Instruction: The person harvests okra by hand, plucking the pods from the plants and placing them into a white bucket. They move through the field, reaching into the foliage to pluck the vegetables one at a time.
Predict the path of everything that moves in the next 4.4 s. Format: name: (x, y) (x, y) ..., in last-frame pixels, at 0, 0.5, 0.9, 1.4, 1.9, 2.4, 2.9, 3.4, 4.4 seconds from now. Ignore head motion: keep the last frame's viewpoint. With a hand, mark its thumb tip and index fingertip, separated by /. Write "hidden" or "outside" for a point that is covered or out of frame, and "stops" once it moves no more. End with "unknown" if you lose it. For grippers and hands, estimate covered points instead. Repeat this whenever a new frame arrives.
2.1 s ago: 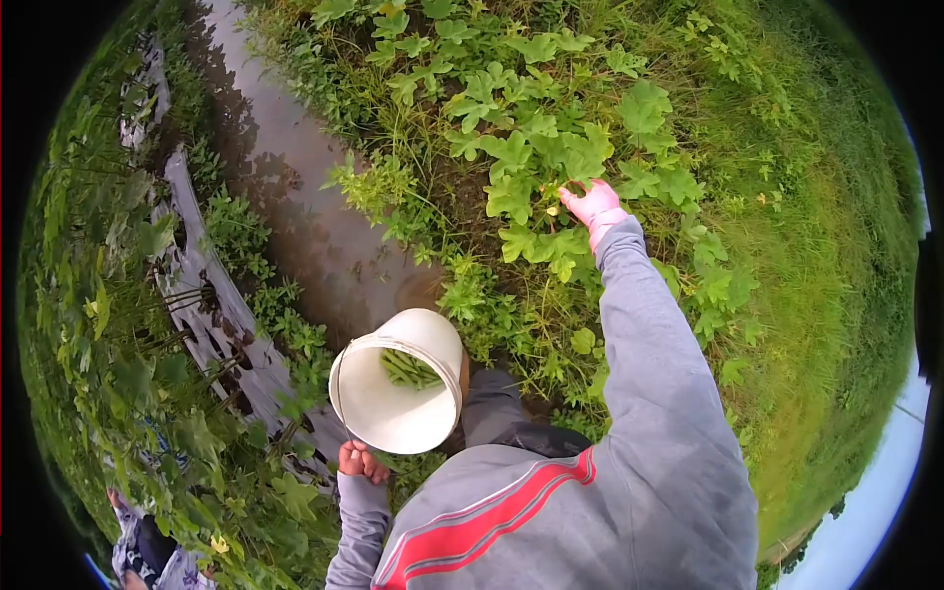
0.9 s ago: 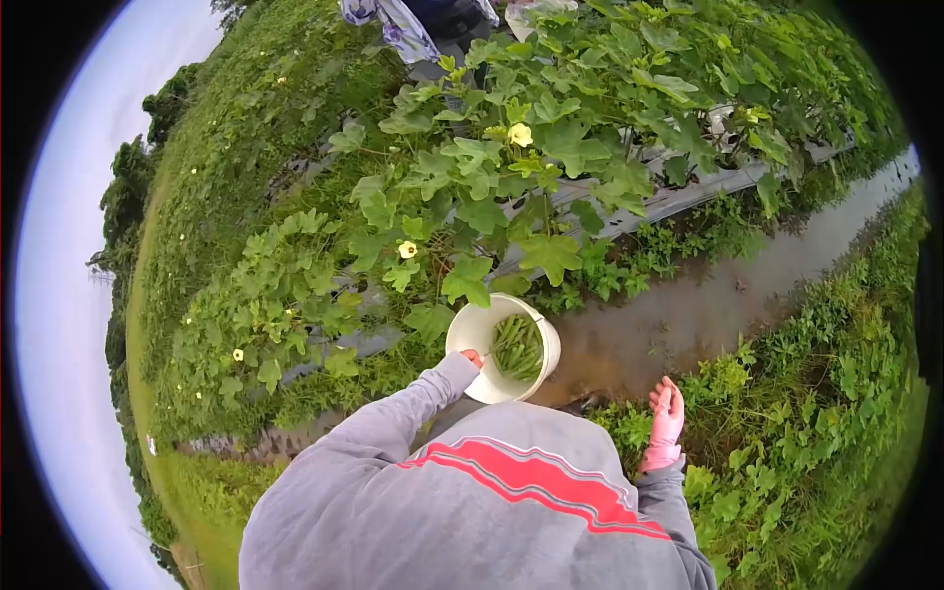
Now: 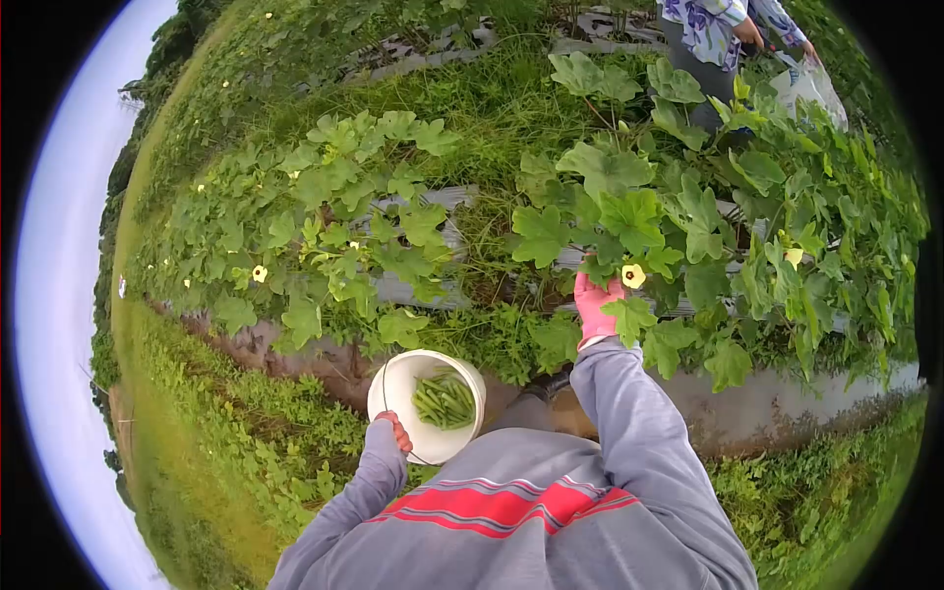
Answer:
white plastic bucket: (428, 406) (435, 374) (461, 357) (490, 370) (558, 445) (587, 455) (496, 488) (438, 492) (412, 469)
left hand: (392, 417)/(392, 420) (409, 392)/(407, 394) (431, 387)/(429, 388) (444, 382)/(443, 384) (498, 431)/(510, 440) (439, 464)/(469, 480) (385, 509)/(402, 516) (376, 502)/(381, 505) (380, 518)/(384, 524)
right hand: (618, 276)/(610, 264) (611, 304)/(601, 308) (610, 318)/(607, 339) (618, 362)/(615, 375) (632, 462)/(632, 439) (718, 454)/(712, 429) (704, 423)/(695, 413) (593, 387)/(574, 391) (381, 152)/(381, 155)

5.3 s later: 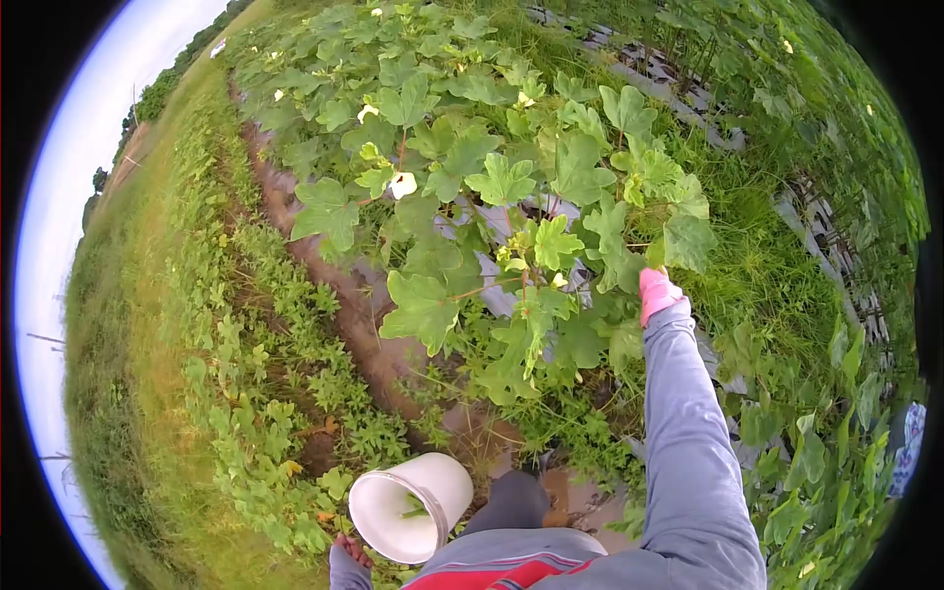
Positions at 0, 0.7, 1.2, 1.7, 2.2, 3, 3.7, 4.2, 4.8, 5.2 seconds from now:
white plastic bucket: (410, 507) (416, 519) outside outside hidden hidden hidden hidden outside outside
left hand: (338, 535)/(350, 543) (391, 526)/(393, 526) outside outside unknown
right hand: (645, 269)/(642, 265) (648, 346)/(646, 338) outside outside outside outside unknown

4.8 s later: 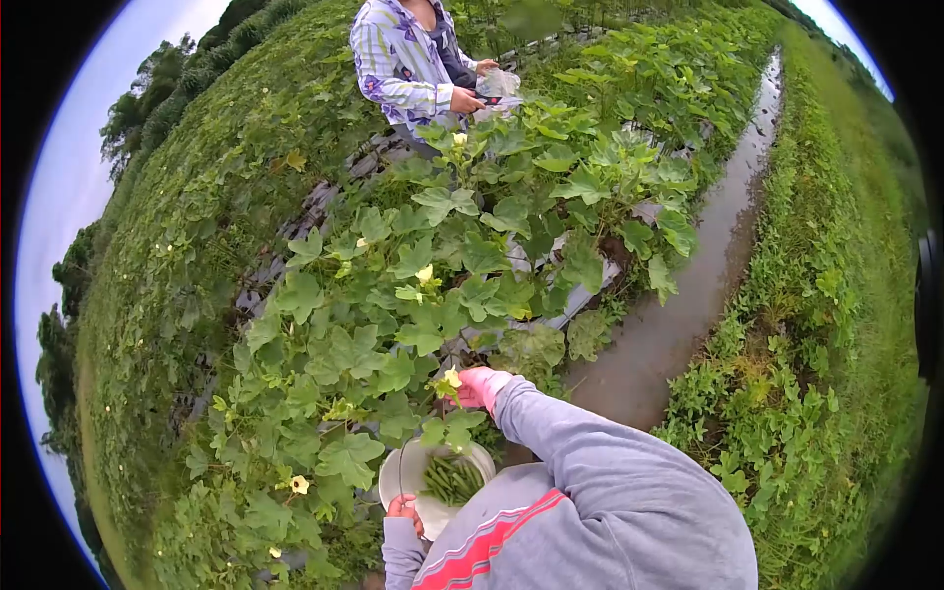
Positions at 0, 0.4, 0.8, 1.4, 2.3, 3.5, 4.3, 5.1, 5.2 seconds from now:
white plastic bucket: (435, 481) (438, 480) (434, 485) (460, 467) (422, 495) (516, 421) (546, 394) (562, 349) (561, 348)
green okra pod: hidden hidden hidden hidden hidden hidden hidden (693, 176) (678, 196)
left hand: (408, 505)/(410, 499) (445, 508)/(439, 501) (450, 505)/(443, 499) (467, 478)/(463, 474) (409, 496)/(411, 499) (494, 459)/(500, 467) (544, 424)/(542, 426) (540, 359)/(539, 361) (538, 356)/(536, 358)
right hand: (456, 375)/(449, 379) (493, 398)/(498, 398) (509, 412)/(520, 410) (548, 418)/(553, 403) (643, 503)/(660, 493) (633, 191)/(637, 208) (634, 238)/(628, 247) (690, 182)/(688, 170) (676, 201)/(669, 184)

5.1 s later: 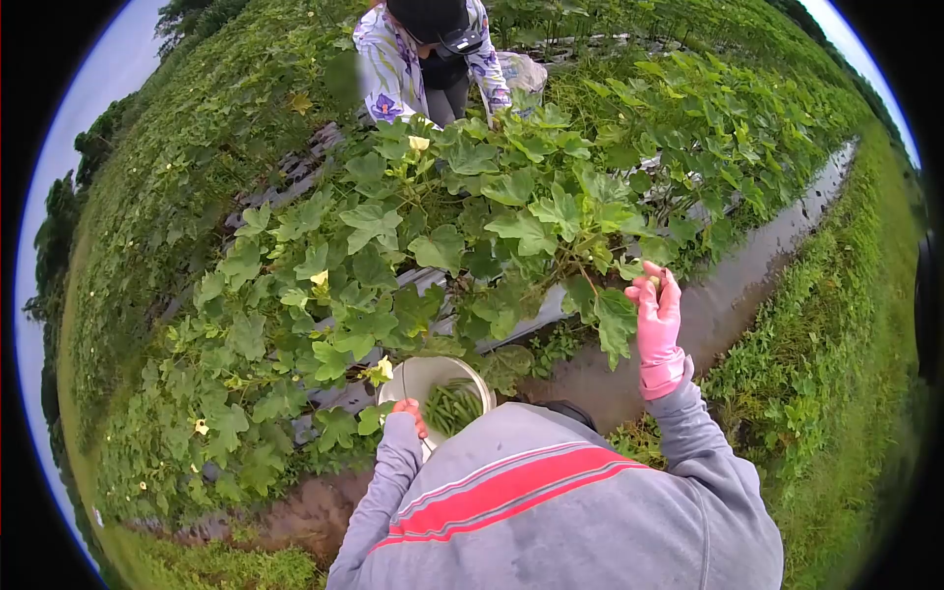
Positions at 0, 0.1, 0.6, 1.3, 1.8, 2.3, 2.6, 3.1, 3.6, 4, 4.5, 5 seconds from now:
white plastic bucket: (440, 400) (440, 397) (442, 402) (401, 425) (399, 429) (393, 426) (410, 408) (420, 398) (422, 399) (427, 395) (438, 391) (445, 385)
green okra pod: (653, 283) (585, 326) hidden hidden hidden hidden hidden hidden hidden hidden hidden hidden
left hand: (414, 402)/(413, 403) (413, 399)/(412, 399) (401, 426)/(402, 427) (409, 434)/(407, 429) (416, 430)/(412, 427) (406, 430)/(404, 427) (390, 413)/(390, 418) (390, 393)/(392, 394) (388, 408)/(392, 408) (392, 410)/(396, 408) (406, 404)/(409, 404) (405, 380)/(409, 381)
right hand: (645, 290)/(651, 272) (578, 332)/(581, 307) (544, 255)/(532, 248) (540, 239)/(525, 238) (548, 292)/(537, 298) (590, 335)/(575, 343) (600, 336)/(598, 334) (492, 378)/(498, 354) (613, 275)/(598, 273) (554, 307)/(549, 308) (560, 348)/(552, 340) (538, 355)/(538, 329)

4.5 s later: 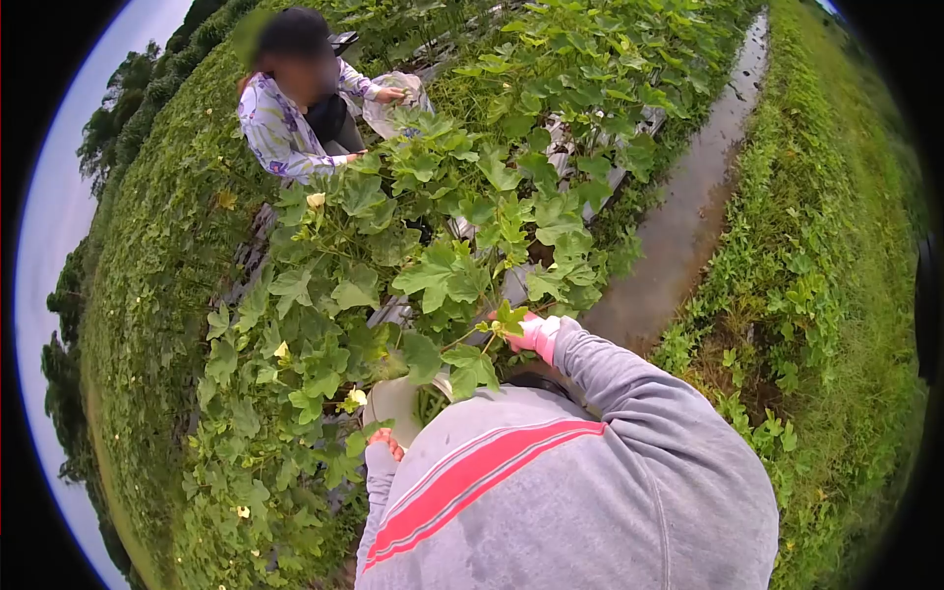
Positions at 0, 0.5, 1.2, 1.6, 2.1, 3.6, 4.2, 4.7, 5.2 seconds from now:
white plastic bucket: (407, 410) (409, 402) (413, 400) (449, 372) (481, 404) (534, 464) (576, 482) (573, 472) (549, 448)
left hand: (383, 431)/(386, 430) (372, 411)/(377, 410) (390, 407)/(388, 406) (420, 386)/(419, 387) (428, 392)/(428, 396) (512, 429)/(505, 440) (582, 448)/(570, 460) (575, 431)/(567, 437) (543, 415)/(534, 421)
right hand: (501, 331)/(492, 326) (463, 348)/(452, 325) (547, 359)/(551, 351) (618, 404)/(619, 411) (592, 480)/(588, 481) (524, 565)/(527, 560) (509, 578)/(503, 572) (527, 580)/(532, 576) (527, 575)/(534, 573)

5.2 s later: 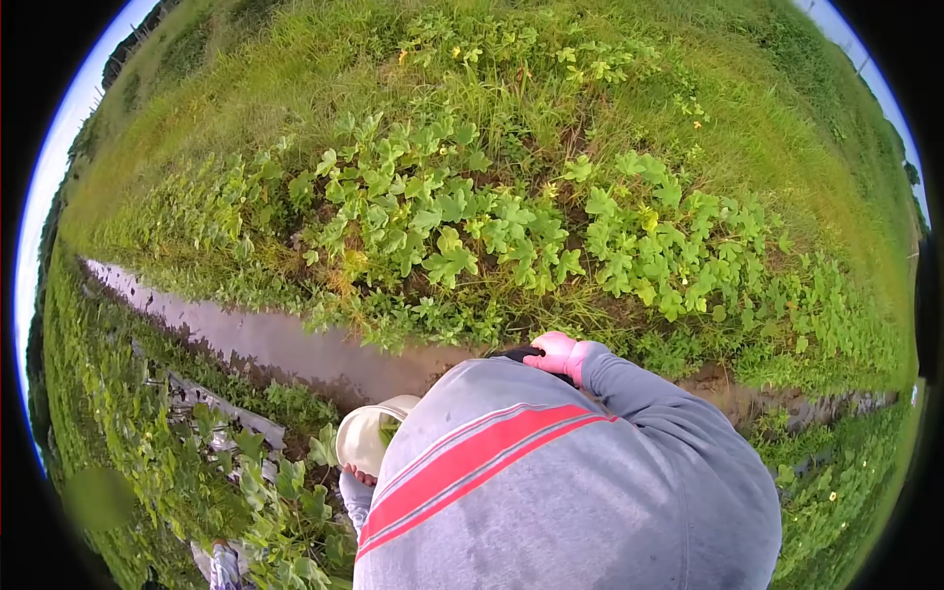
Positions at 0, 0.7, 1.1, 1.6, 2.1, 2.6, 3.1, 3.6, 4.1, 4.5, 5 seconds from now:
white plastic bucket: (375, 437) (378, 443) (373, 393) (373, 380) (376, 441) (393, 421) (430, 347) (446, 327) (447, 336) (449, 343) (452, 348)
left hand: (344, 461)/(351, 467) (337, 452)/(347, 457) (343, 385)/(352, 393) (321, 397)/(332, 402) (333, 438)/(345, 444) (347, 440)/(358, 447) (367, 381)/(382, 386) (383, 364)/(400, 362) (391, 368)/(406, 367) (398, 384)/(411, 382) (413, 410)/(426, 403)
right hand: (530, 362)/(533, 349) (560, 378)/(573, 371) (618, 421)/(622, 422) (625, 437)/(628, 438) (619, 465)/(622, 465) (664, 277)/(665, 273) (612, 161)/(611, 159) (612, 203)/(615, 204) (610, 206)/(614, 206) (586, 198)/(591, 200) (427, 148)/(423, 155)

